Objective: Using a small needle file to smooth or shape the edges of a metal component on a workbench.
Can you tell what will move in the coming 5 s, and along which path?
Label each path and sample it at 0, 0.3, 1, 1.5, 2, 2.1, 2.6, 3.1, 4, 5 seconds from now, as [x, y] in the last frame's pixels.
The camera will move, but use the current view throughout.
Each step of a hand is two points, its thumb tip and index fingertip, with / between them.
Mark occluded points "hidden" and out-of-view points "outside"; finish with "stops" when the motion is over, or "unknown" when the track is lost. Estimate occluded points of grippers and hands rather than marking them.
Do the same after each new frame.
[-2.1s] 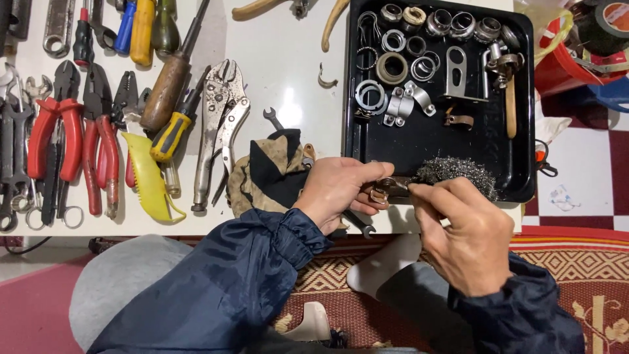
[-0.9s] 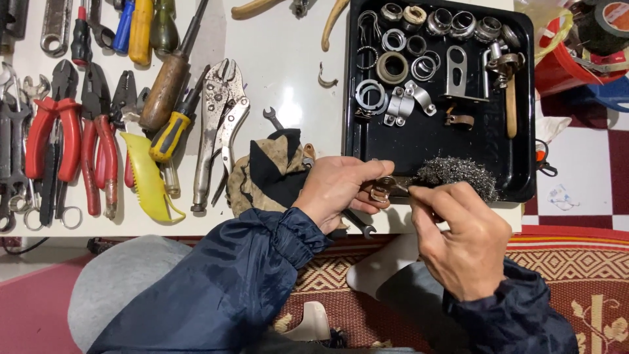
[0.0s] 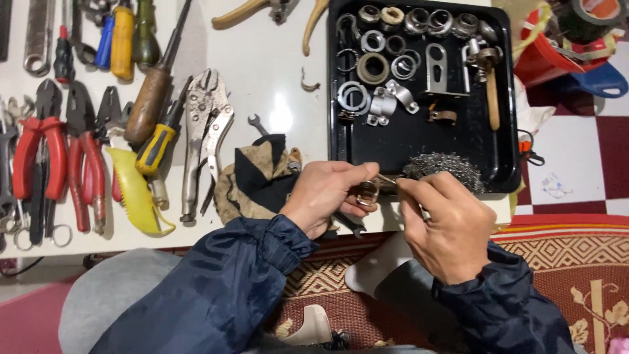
small rusty metal clamp bracket: [368, 192] [365, 190] [370, 193] [368, 189] [370, 191] [369, 192] [369, 182] [372, 179] [368, 175] [370, 187]
small needle file: [392, 182] [396, 188] [403, 185] [412, 181] [402, 187] [402, 191] [406, 186] [412, 177] [394, 190] [387, 192]
left hand: [379, 166]/[374, 183] [375, 165]/[379, 188] [377, 168]/[377, 195] [376, 164]/[382, 183] [380, 167]/[379, 191] [379, 167]/[380, 191] [369, 163]/[377, 179] [374, 159]/[386, 177] [364, 149]/[377, 172] [369, 158]/[360, 181]
right hand: [405, 189]/[400, 183] [410, 198]/[406, 190] [420, 196]/[411, 186] [430, 193]/[422, 185] [413, 199]/[412, 191] [412, 199]/[413, 194] [416, 194]/[414, 187] [423, 186]/[424, 179] [417, 204]/[405, 191] [402, 199]/[393, 193]

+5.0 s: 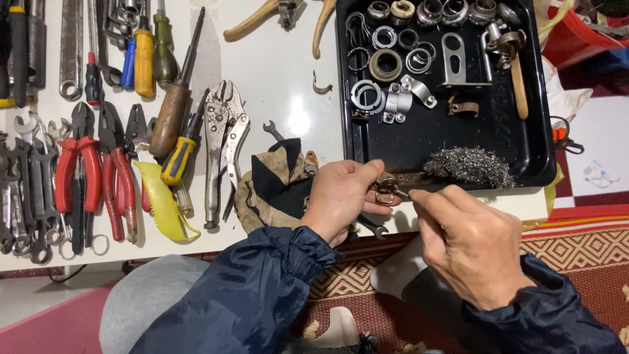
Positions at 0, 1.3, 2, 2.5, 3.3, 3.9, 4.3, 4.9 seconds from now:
small rusty metal clamp bracket: [386, 190] [387, 195] [386, 196] [387, 196] [368, 173] [377, 185] stops
small needle file: [404, 195] [402, 195] [401, 192] [403, 194] [422, 183] [404, 197] [402, 192] [399, 194]
left hand: [384, 160]/[376, 184] [387, 166]/[373, 189] [387, 166]/[380, 187] [388, 168]/[381, 187] [366, 145]/[373, 166] [381, 156]/[379, 178] [385, 161]/[378, 182] [383, 160]/[367, 185]
right hand: [421, 201]/[410, 195] [420, 203]/[408, 196] [417, 202]/[407, 195] [419, 204]/[408, 196] [437, 193]/[432, 184] [426, 209]/[416, 197] [415, 203]/[409, 194] [415, 203]/[405, 195]

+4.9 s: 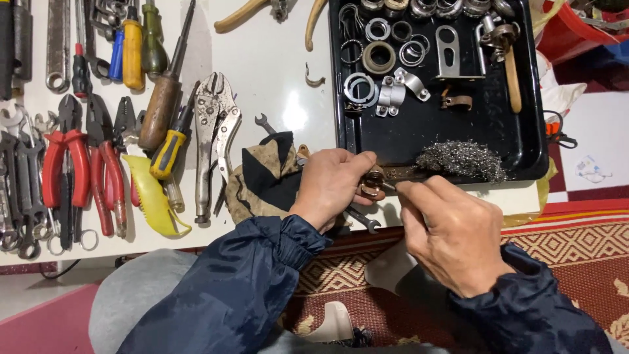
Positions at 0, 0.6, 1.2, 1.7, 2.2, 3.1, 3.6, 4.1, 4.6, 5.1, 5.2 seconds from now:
small rusty metal clamp bracket: [371, 182] [373, 185] [374, 181] [374, 180] [376, 185] [377, 168] [377, 166] [388, 166] [395, 157] [381, 145] [382, 145]
small needle file: [391, 187] [393, 187] [389, 176] [390, 185] [391, 175] [417, 172] [418, 168] [421, 167] [417, 168] [405, 162] [420, 140]
left hand: [375, 153]/[359, 178] [378, 157]/[365, 178] [375, 153]/[368, 174] [374, 152]/[372, 173] [377, 157]/[373, 172] [372, 154]/[383, 158] [371, 158]/[383, 161] [383, 158]/[395, 149] [387, 153]/[393, 139] [378, 138]/[380, 122] [380, 142]/[379, 123]
right hand: [407, 196]/[397, 188] [405, 194]/[398, 190] [403, 193]/[393, 178] [398, 199]/[395, 188] [406, 188]/[394, 185] [431, 179]/[426, 176] [430, 184]/[427, 181] [407, 180]/[405, 174] [391, 180]/[401, 158] [409, 185]/[400, 163] [421, 179]/[415, 151]

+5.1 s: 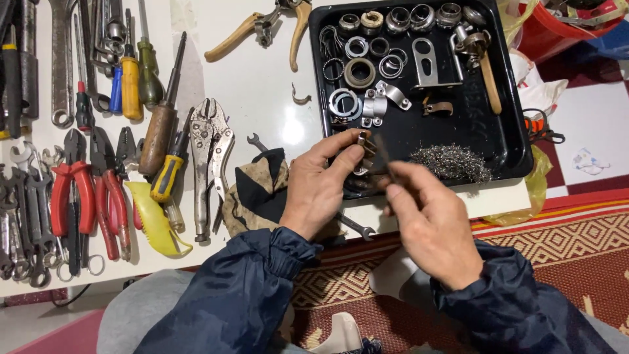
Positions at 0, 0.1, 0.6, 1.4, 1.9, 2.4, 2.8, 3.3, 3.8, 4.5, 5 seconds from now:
small rusty metal clamp bracket: [365, 153] [366, 153] [378, 162] [386, 170] [380, 181] [367, 171] [369, 166] [365, 160] [368, 162] [373, 164] [372, 166]
small needle file: [388, 167] [401, 146] [399, 177] [412, 154] [408, 151] [414, 167] [399, 190] [386, 187] [387, 186] [384, 175] [382, 181]
left hand: [361, 147]/[362, 132] [363, 150]/[362, 133] [373, 157]/[376, 139] [371, 177]/[384, 159] [377, 185]/[380, 166] [363, 176]/[371, 159] [365, 174]/[359, 156] [364, 169]/[358, 155] [368, 170]/[362, 160] [374, 170]/[369, 166] [374, 175]/[367, 169]
right hand: [394, 189]/[384, 169] [404, 182]/[397, 157] [401, 158]/[380, 163] [392, 167]/[396, 150] [409, 165]/[400, 152] [428, 177]/[419, 165] [427, 208]/[411, 189] [409, 200]/[394, 189] [406, 198]/[394, 187] [400, 187]/[389, 175] [394, 193]/[385, 181]

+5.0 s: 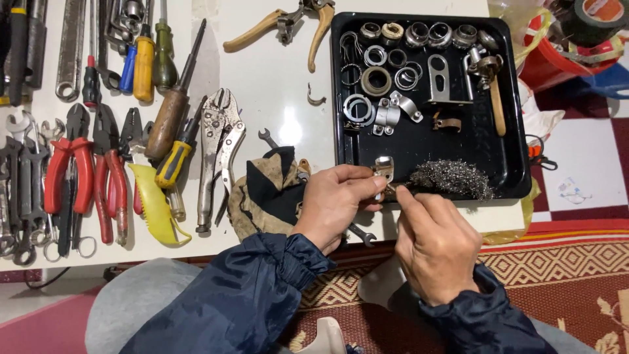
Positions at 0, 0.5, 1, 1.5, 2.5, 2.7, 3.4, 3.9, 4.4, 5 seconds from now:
small needle file: [394, 189] [398, 188] [392, 198] [399, 190] [401, 197] [409, 193] [409, 192] [408, 191] [417, 192] [408, 196]
right hand: [405, 202]/[397, 189] [404, 201]/[403, 187] [400, 213]/[397, 200] [406, 206]/[404, 194] [402, 208]/[409, 197] [425, 213]/[417, 196] [423, 210]/[418, 196] [422, 206]/[414, 197] [435, 206]/[423, 198] [423, 206]/[415, 203]

